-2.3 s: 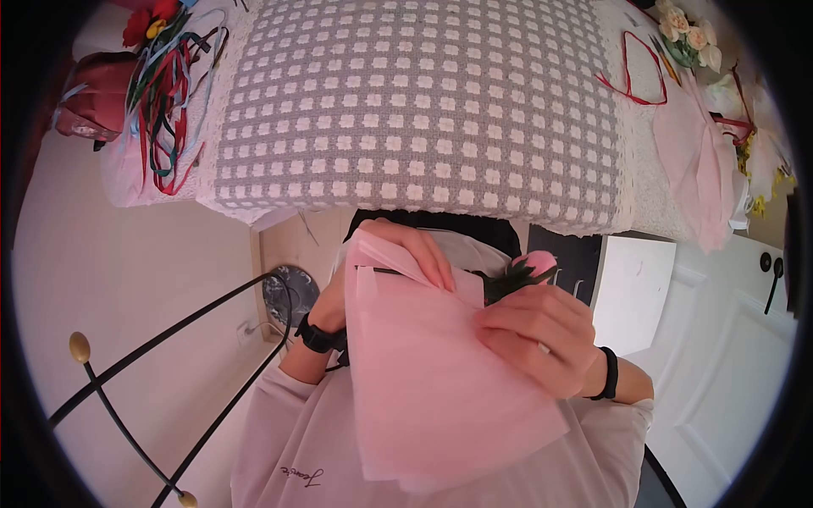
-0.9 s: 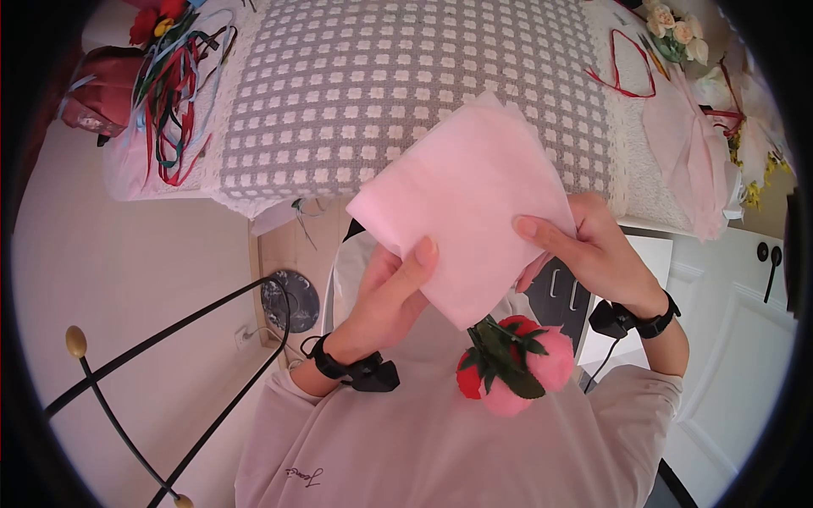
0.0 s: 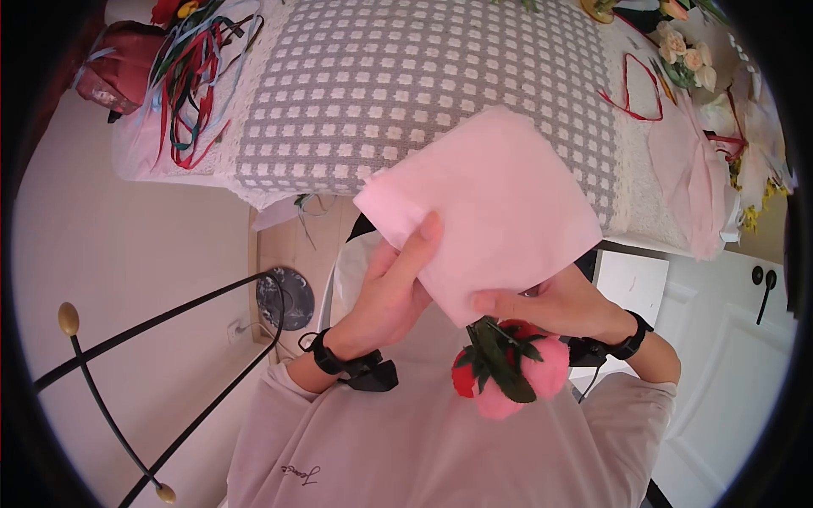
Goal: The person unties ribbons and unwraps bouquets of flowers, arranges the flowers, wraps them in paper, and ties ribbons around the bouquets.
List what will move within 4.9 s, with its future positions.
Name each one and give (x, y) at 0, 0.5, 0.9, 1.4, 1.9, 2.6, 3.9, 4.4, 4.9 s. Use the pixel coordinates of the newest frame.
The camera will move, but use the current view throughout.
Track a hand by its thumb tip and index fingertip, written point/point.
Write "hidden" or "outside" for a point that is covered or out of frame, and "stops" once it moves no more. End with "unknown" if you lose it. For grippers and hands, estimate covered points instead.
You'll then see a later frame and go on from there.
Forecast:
pink wrapping paper: (480, 210) (485, 203) (481, 199) (497, 193) (510, 240) (454, 199) (465, 195) (459, 197) (448, 233)
bunch of red and pink roses: (506, 362) (506, 351) (507, 346) (516, 334) (521, 330) (517, 319) (519, 328) (511, 311) (507, 224)
left hand: (425, 213)/(446, 192) (452, 241)/(467, 205) (429, 202)/(448, 181) (464, 253)/(454, 198) (446, 269)/(443, 237) (449, 289)/(446, 230) (453, 249)/(444, 183) (457, 243)/(445, 189) (444, 249)/(443, 232)
right hand: (478, 308)/(466, 253) (479, 285)/(460, 271) (480, 280)/(466, 272) (493, 279)/(483, 272) (518, 314)/(512, 270) (506, 289)/(496, 277) (496, 290)/(486, 260) (507, 282)/(496, 255) (507, 300)/(507, 272)

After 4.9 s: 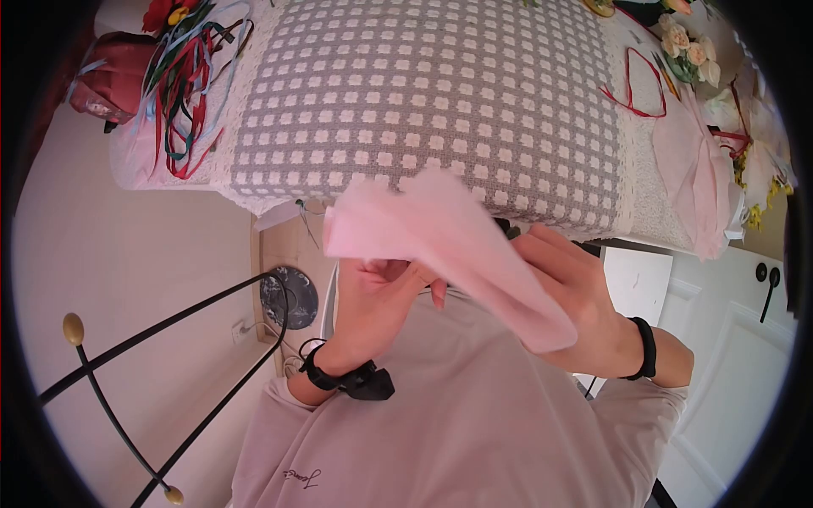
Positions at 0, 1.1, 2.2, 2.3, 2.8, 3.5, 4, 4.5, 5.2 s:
pink wrapping paper: (445, 241) (403, 356) (358, 317) (360, 308) (392, 221) (387, 217) (399, 215) (393, 201) (382, 217)
bunch of red and pink roses: (506, 231) (532, 254) (516, 341) (512, 341) (498, 340) (487, 330) (492, 338) (476, 346) (439, 361)
left hand: (441, 257)/(440, 239) (387, 327)/(414, 304) (321, 271)/(374, 266) (335, 280)/(376, 257) (442, 283)/(418, 216) (439, 262)/(422, 209) (444, 274)/(430, 213) (358, 198)/(430, 188) (338, 194)/(407, 178)
right hand: (505, 309)/(504, 282) (517, 335)/(510, 314) (451, 314)/(478, 296) (451, 313)/(482, 292) (450, 291)/(454, 282) (444, 291)/(460, 256) (462, 240)/(483, 247) (438, 225)/(442, 244) (427, 251)/(446, 264)

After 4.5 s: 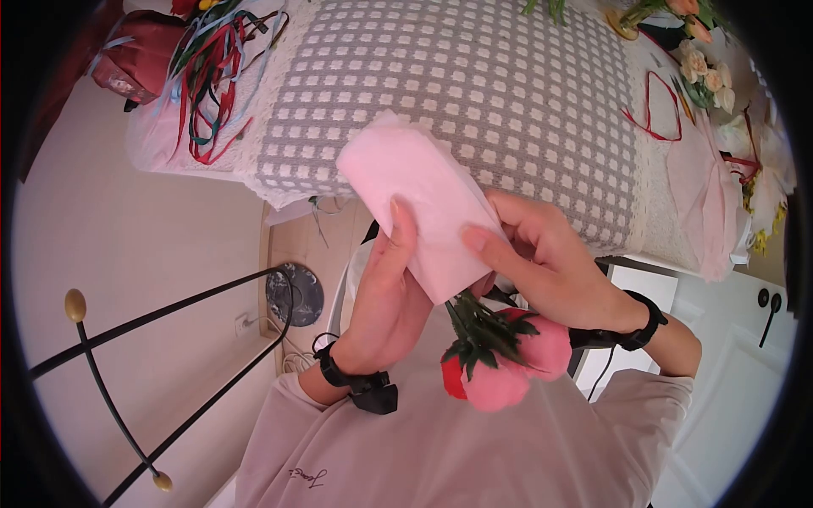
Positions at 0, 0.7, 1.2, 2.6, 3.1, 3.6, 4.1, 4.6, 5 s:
pink wrapping paper: (426, 203) (413, 218) (400, 209) (416, 247) (422, 232) (387, 224) (359, 229) stops
bunch of red and pink roses: (495, 349) (458, 363) (437, 352) (425, 375) (426, 384) (418, 371) (423, 359) (438, 350) (432, 346)
left hand: (392, 198)/(459, 195) (374, 192)/(439, 183) (334, 175)/(411, 174) (351, 185)/(409, 167) (431, 200)/(424, 163) (363, 178)/(381, 152) (303, 184)/(366, 200) (340, 174)/(366, 181) (314, 170)/(352, 212)
right hand: (470, 230)/(469, 249) (455, 255)/(471, 268) (441, 257)/(445, 266) (398, 209)/(413, 201) (422, 188)/(431, 191) (406, 309)/(406, 262) (397, 287)/(393, 276) (402, 275)/(436, 265) (399, 273)/(429, 266)

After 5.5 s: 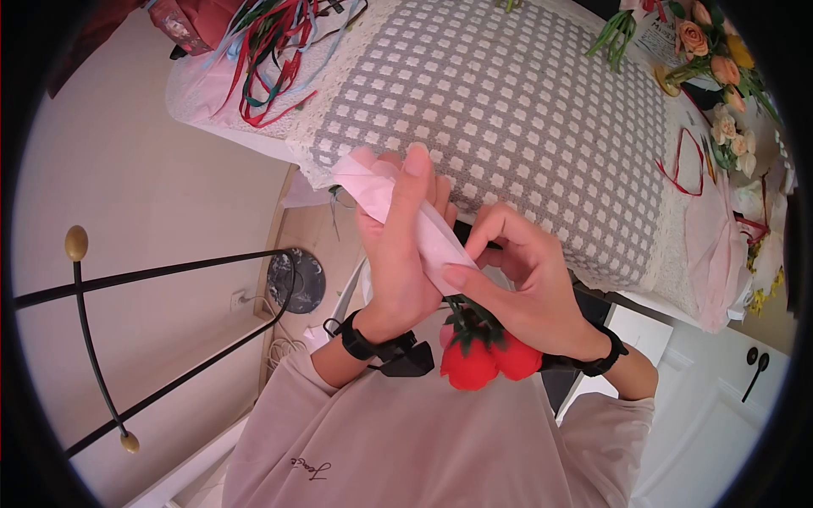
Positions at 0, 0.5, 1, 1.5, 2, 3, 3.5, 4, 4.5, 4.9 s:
pink wrapping paper: (419, 226) (417, 233) (420, 242) (422, 236) (416, 242) (450, 268) (459, 277) (469, 285) (477, 300) (480, 310)
bunch of red and pink roses: (483, 343) (482, 358) (484, 365) (475, 374) (472, 374) (523, 368) (513, 330) (515, 194) (528, 205) (524, 243)
left hand: (418, 151)/(401, 188) (407, 144)/(409, 192) (415, 161)/(416, 220) (401, 147)/(426, 172) (416, 161)/(423, 178) (445, 294)/(500, 253) (472, 309)/(483, 248) (515, 304)/(514, 308) (522, 324)/(484, 331) (524, 333)/(484, 327)
right hand: (450, 271)/(466, 260) (451, 285)/(460, 283) (455, 304)/(461, 295) (453, 305)/(443, 281) (449, 309)/(450, 298) (473, 300)/(470, 301) (485, 303)/(481, 302) (496, 296)/(501, 231) (508, 287)/(508, 223) (531, 312)/(544, 198)

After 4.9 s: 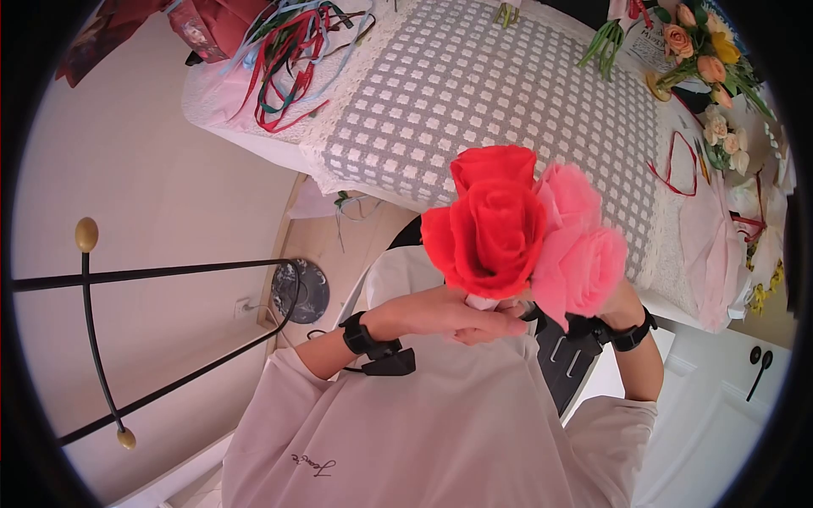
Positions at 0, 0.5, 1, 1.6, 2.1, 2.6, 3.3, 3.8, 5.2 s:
bunch of red and pink roses: (521, 239) (511, 217) (520, 227) (515, 249) (514, 276) (515, 291) (507, 287) (502, 289) (488, 302)
left hand: (523, 324)/(484, 319) (502, 289)/(509, 270) (517, 304)/(523, 294) (506, 308)/(507, 295) (492, 319)/(506, 290) (523, 311)/(536, 275) (540, 293)/(551, 247) (537, 306)/(543, 242) (527, 287)/(528, 264)
right hand: (528, 301)/(539, 199) (484, 306)/(492, 250) (519, 276)/(533, 215) (520, 295)/(521, 237) (525, 314)/(532, 248) (561, 429)/(531, 224) (496, 369)/(475, 225) (484, 345)/(460, 218) (484, 299)/(484, 201)

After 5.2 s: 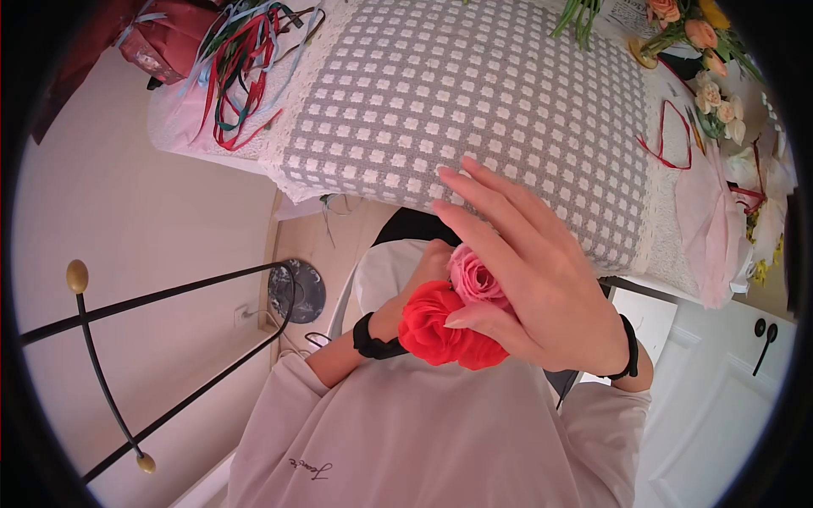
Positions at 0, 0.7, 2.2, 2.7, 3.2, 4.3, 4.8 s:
pink wrapping paper: hidden (448, 325) (465, 290) (469, 290) (460, 342) (480, 282) (474, 292)
bunch of red and pink roses: (464, 311) (457, 240) (477, 222) (481, 224) (498, 222) (500, 212) (489, 215)
left hand: (508, 288)/(509, 260) (487, 258)/(477, 270) (525, 301)/(472, 293) (514, 325)/(482, 300) (504, 316)/(492, 315) (515, 299)/(519, 295) (507, 313)/(492, 312)
right hand: (455, 313)/(445, 208) (522, 284)/(526, 217) (529, 241)/(539, 206) (537, 255)/(560, 216) (514, 298)/(512, 271) (521, 289)/(517, 261) (516, 282)/(514, 270)

